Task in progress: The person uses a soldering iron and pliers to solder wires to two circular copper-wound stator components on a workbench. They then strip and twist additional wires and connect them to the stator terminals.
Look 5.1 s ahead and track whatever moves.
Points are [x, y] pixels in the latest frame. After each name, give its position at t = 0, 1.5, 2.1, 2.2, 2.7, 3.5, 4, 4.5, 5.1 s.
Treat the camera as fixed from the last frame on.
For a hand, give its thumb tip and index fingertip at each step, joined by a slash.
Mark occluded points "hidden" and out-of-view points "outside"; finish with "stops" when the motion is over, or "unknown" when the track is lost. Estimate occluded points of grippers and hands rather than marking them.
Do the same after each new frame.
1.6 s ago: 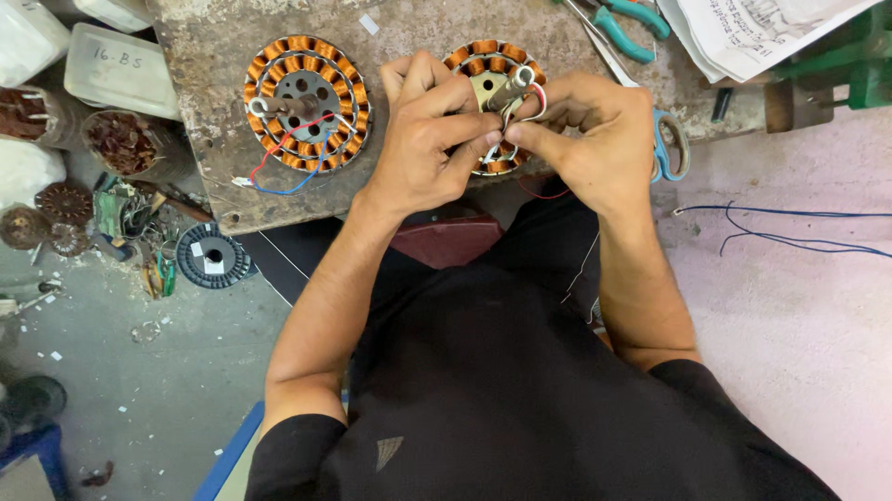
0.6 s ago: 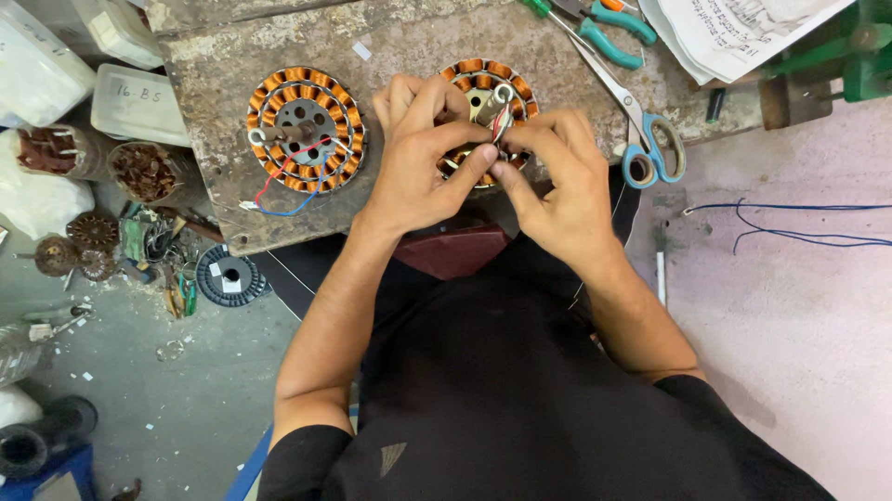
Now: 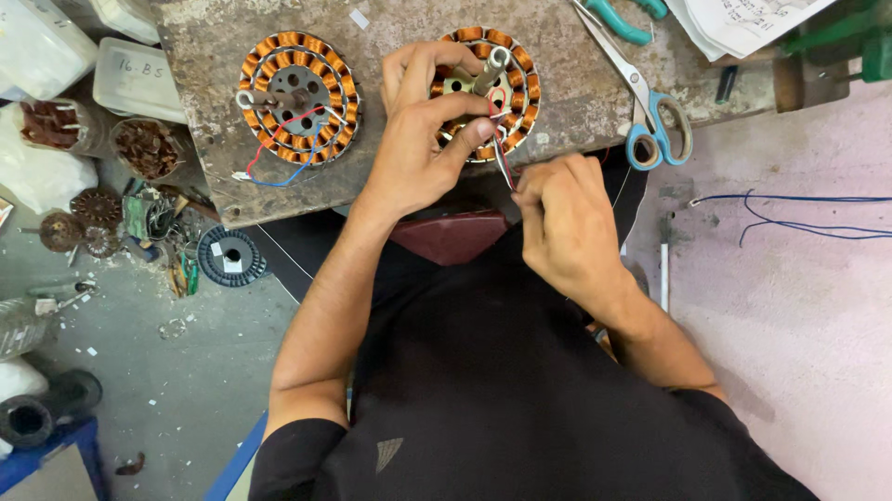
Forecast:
red, white and black lead wire bundle: [503, 166] [508, 191] [521, 181] [528, 182] [526, 176] [515, 163] [509, 162] [510, 159] [510, 132]
left hand: [494, 137]/[492, 114] [497, 133]/[500, 114] [494, 132]/[498, 113] [495, 134]/[499, 115] [497, 136]/[511, 111] [493, 130]/[500, 118] [481, 137]/[501, 127] [475, 132]/[495, 119] [470, 125]/[487, 111]
right hand: [526, 191]/[530, 193] [519, 214]/[534, 173] [504, 169]/[518, 166] [513, 176]/[526, 174] [509, 179]/[529, 159] [508, 195]/[503, 189] [506, 193]/[506, 187] [514, 200]/[502, 196] [512, 147]/[513, 139]

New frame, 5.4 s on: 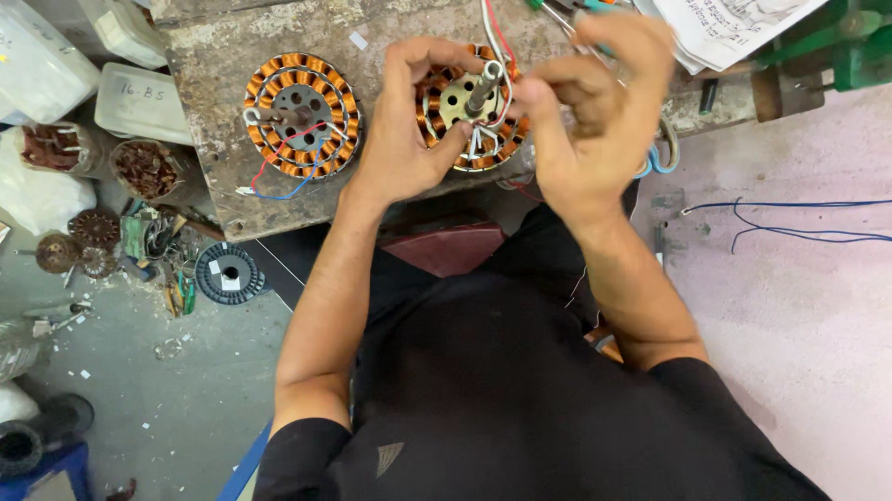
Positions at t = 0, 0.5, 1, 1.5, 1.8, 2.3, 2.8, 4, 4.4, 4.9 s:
copper-wound stator with brass-coloured hub: [471, 107] [476, 116] [485, 117] [486, 119] [484, 117] [485, 119] [483, 122] [480, 122] [482, 123] [486, 128]
red, white and black lead wire bundle: [502, 53] [584, 115] [587, 96] [580, 118] [596, 109] [586, 110] hidden [538, 91] [549, 93] [527, 77]
left hand: [469, 124]/[450, 63] [462, 137]/[499, 76] [468, 128]/[505, 82] [467, 125]/[504, 84] [471, 125]/[503, 76] [469, 132]/[503, 84] [474, 128]/[496, 89] [462, 156]/[490, 80] [460, 149]/[483, 75] [464, 132]/[488, 83]
right hand: [527, 99]/[565, 62] [500, 147]/[487, 132] [505, 140]/[499, 128] [498, 141]/[486, 126] [496, 135]/[496, 129] [505, 137]/[493, 129] [500, 130]/[497, 122] [485, 146]/[484, 135] [494, 146]/[487, 132] [504, 145]/[509, 138]

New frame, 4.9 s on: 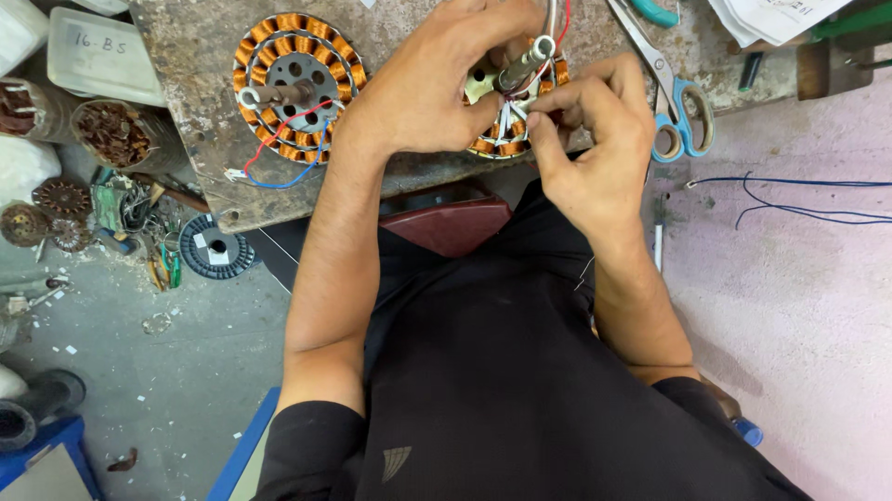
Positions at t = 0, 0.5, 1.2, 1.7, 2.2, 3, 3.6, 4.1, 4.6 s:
copper-wound stator with brass-coloured hub: [507, 92] [501, 82] [521, 66] stops
red, white and black lead wire bundle: [557, 31] [555, 9] [579, 108] [561, 135] [611, 134] stops
thin copper wire: hidden hidden hidden hidden hidden [710, 222] [668, 192] [581, 226] [547, 240]
left hand: [489, 100]/[525, 42] [497, 99]/[537, 13] [639, 161]/[641, 135] [585, 212]/[598, 188] [538, 250]/[530, 217] [676, 211]/[698, 193] [618, 241]/[617, 255] [524, 266]/[514, 264] [517, 253]/[531, 234]
right hand: [536, 115]/[544, 108] [506, 128]/[519, 101] [645, 138]/[663, 122] [639, 134]/[639, 124] outside [721, 186]/[743, 185] [732, 190]/[732, 181] [871, 188]/outside [571, 245]/[565, 239]

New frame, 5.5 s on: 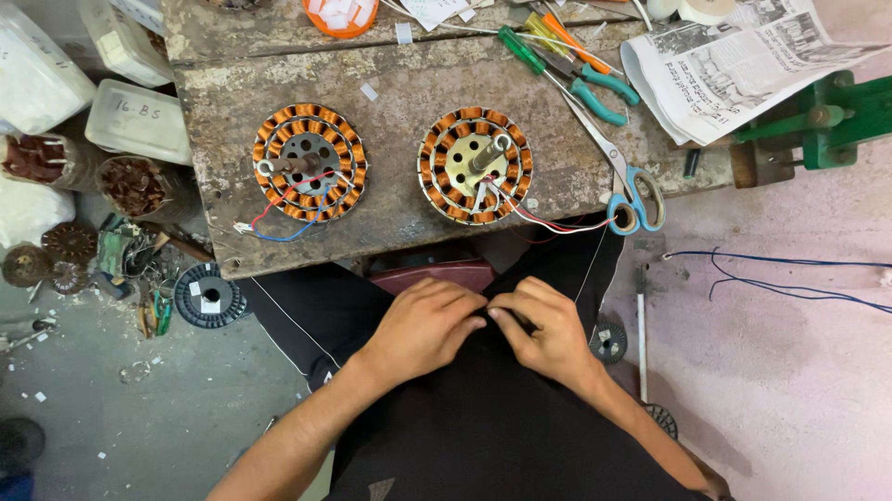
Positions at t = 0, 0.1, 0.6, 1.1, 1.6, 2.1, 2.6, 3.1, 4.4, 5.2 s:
thin copper wire: [486, 309] [486, 310] [540, 265] [520, 298] [639, 151] [564, 146] [492, 148] [491, 141] [544, 104] [515, 109]
left hand: [475, 324]/[475, 306] [477, 322]/[475, 311] [396, 284]/[394, 279] [499, 315]/[505, 293] [464, 286]/[445, 250] [457, 291]/[445, 274] [457, 297]/[446, 278] [460, 209]/[443, 147] [532, 123]/[530, 104] [519, 132]/[508, 129]
right hand: [494, 312]/[496, 304] [492, 315]/[492, 306] [684, 277]/[702, 268] [536, 297]/[543, 283] [658, 193]/[662, 169] [599, 151]/[577, 141] [531, 164]/[507, 147] [521, 146]/[503, 135] [494, 175]/[471, 110] [598, 185]/[545, 173]

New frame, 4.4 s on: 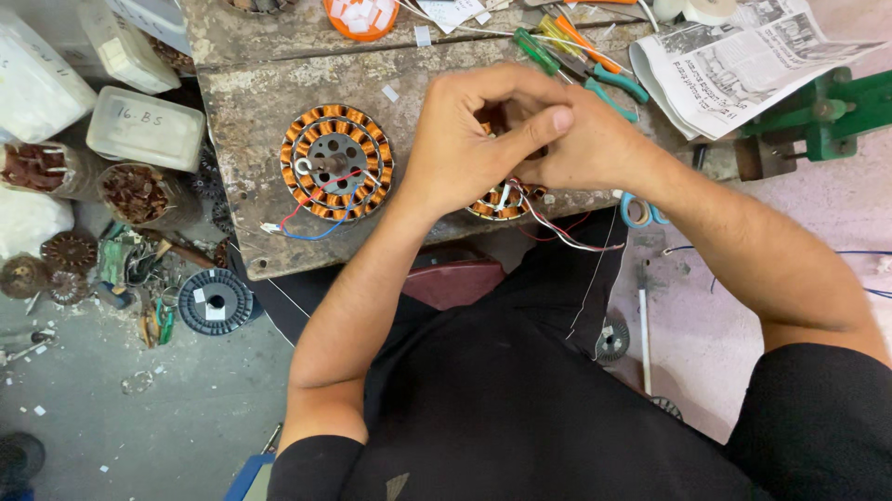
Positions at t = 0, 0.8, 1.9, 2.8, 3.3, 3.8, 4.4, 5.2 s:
red, white and black lead wire bundle: [560, 234] [560, 234] [565, 219] [561, 243] [520, 248] stops
thin copper wire: [569, 103] [549, 107] [564, 203] [573, 233] [570, 237] [570, 243] [566, 250] [563, 252]
left hand: [564, 120]/[560, 102] [553, 129]/[542, 126] [571, 244]/[569, 230] [563, 259]/[558, 242] [563, 237]/[570, 234] [562, 243]/[563, 238] [558, 248]/[559, 240] [553, 248]/[556, 240]
right hand: [515, 172]/[492, 110] [616, 180]/[563, 169] [581, 203]/[578, 184] [579, 237]/[596, 236] [576, 245]/[583, 242] [581, 242]/[600, 233] [578, 253]/[564, 248] [562, 256]/[572, 249]

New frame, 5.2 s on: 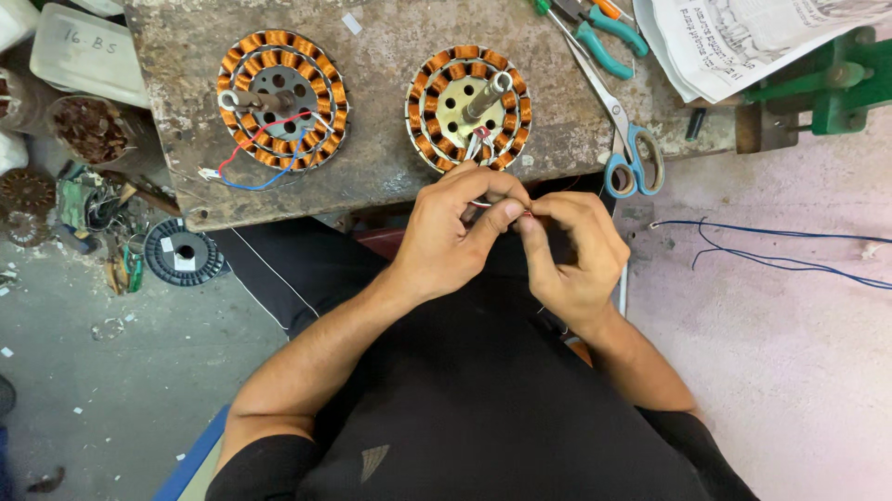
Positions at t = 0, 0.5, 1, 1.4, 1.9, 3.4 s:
red, white and black lead wire bundle: [484, 205] [488, 208] [488, 206] [492, 207] [484, 152] [552, 174]
thin copper wire: [530, 212] [532, 216] [530, 215] [530, 214] [536, 214] [535, 189]
left hand: [519, 206]/[523, 198] [523, 213]/[526, 205] [522, 213]/[522, 205] [521, 212]/[522, 203] [527, 219]/[524, 207] [536, 190]/[533, 180]
right hand: [529, 216]/[540, 209] [539, 224]/[534, 219] [541, 219]/[536, 219] [530, 222]/[527, 220] [541, 211]/[541, 217] [555, 185]/[549, 173]

